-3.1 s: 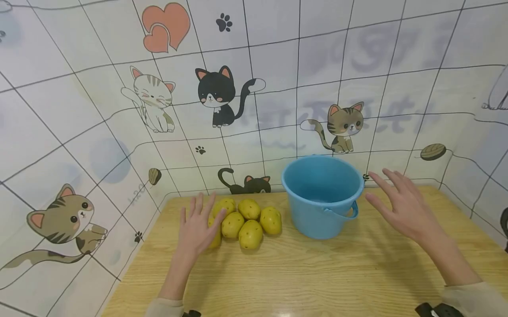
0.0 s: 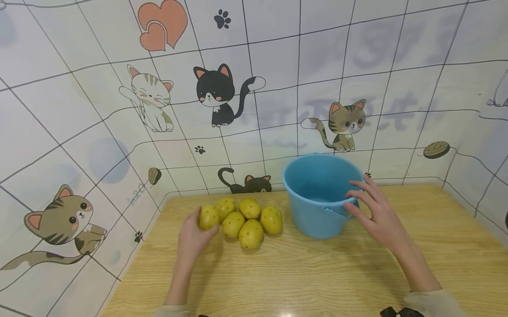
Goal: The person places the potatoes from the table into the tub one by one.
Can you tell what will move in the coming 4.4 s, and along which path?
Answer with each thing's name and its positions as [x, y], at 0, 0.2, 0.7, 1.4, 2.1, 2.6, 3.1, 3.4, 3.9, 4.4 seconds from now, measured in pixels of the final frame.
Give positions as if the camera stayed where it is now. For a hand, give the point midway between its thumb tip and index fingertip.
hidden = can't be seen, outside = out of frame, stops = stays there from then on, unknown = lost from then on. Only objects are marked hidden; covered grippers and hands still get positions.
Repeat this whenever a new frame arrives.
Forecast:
yellow potato: [208, 218] [211, 215] [221, 207] [239, 191] [264, 177] [283, 173] [298, 171] [302, 175] [312, 199] [312, 199]
left hand: [211, 217] [215, 214] [225, 205] [243, 189] [270, 174] [289, 169] [304, 168] [308, 171] [311, 177] [307, 181]

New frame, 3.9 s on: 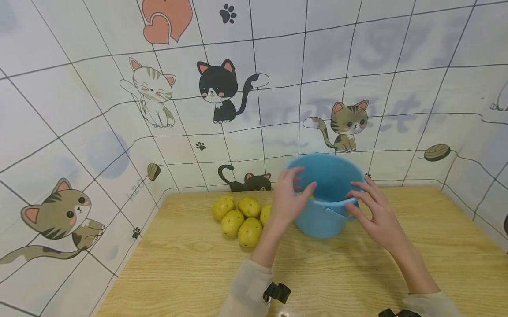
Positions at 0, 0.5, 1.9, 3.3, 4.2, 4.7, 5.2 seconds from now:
left hand: [313, 177] [309, 181] [276, 204] [255, 224] [259, 232] [259, 231] [258, 228]

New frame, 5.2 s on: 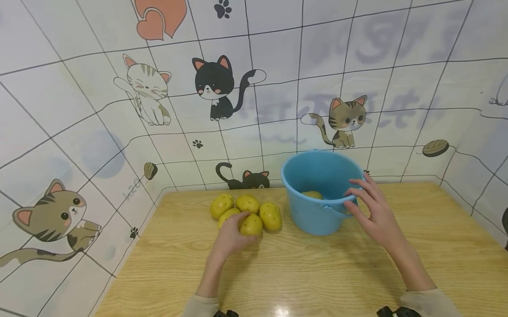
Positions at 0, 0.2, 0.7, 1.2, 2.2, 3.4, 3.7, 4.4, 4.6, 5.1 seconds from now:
yellow potato: [251, 227] [250, 225] [251, 215] [257, 208] [273, 189] hidden hidden hidden hidden hidden
left hand: [256, 226] [255, 224] [257, 214] [264, 206] [280, 186] [309, 178] [307, 183] [291, 193] [286, 197] [272, 203]

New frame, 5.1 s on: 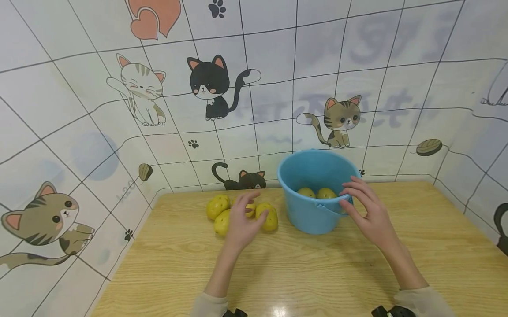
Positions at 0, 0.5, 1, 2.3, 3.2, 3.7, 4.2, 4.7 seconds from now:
yellow potato: [223, 223] [223, 223] [223, 223] [227, 221] [231, 213] [238, 202] [252, 189] [266, 181]
left hand: [268, 203] [252, 204] [238, 206] [231, 219] [233, 212] [240, 202] [253, 191] [266, 182]

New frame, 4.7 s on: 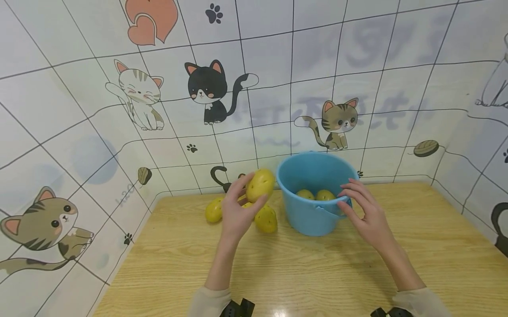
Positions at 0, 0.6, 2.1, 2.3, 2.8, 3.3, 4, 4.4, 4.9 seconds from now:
yellow potato: [260, 186] [282, 178] hidden hidden hidden hidden hidden hidden hidden
left hand: [264, 185] [287, 177] [292, 182] [287, 185] [275, 191] [265, 198] [269, 206] [272, 210] [270, 217]

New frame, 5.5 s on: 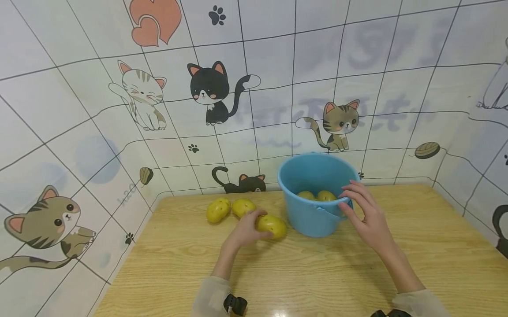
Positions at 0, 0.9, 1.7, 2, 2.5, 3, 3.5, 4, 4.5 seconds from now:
yellow potato: [271, 227] [267, 229] [261, 208] [258, 196] [266, 187] [283, 182] [294, 181] [295, 193] [295, 193]
left hand: [273, 224] [272, 228] [265, 207] [261, 199] [270, 188] [284, 184] [295, 181] [298, 186] [288, 189]

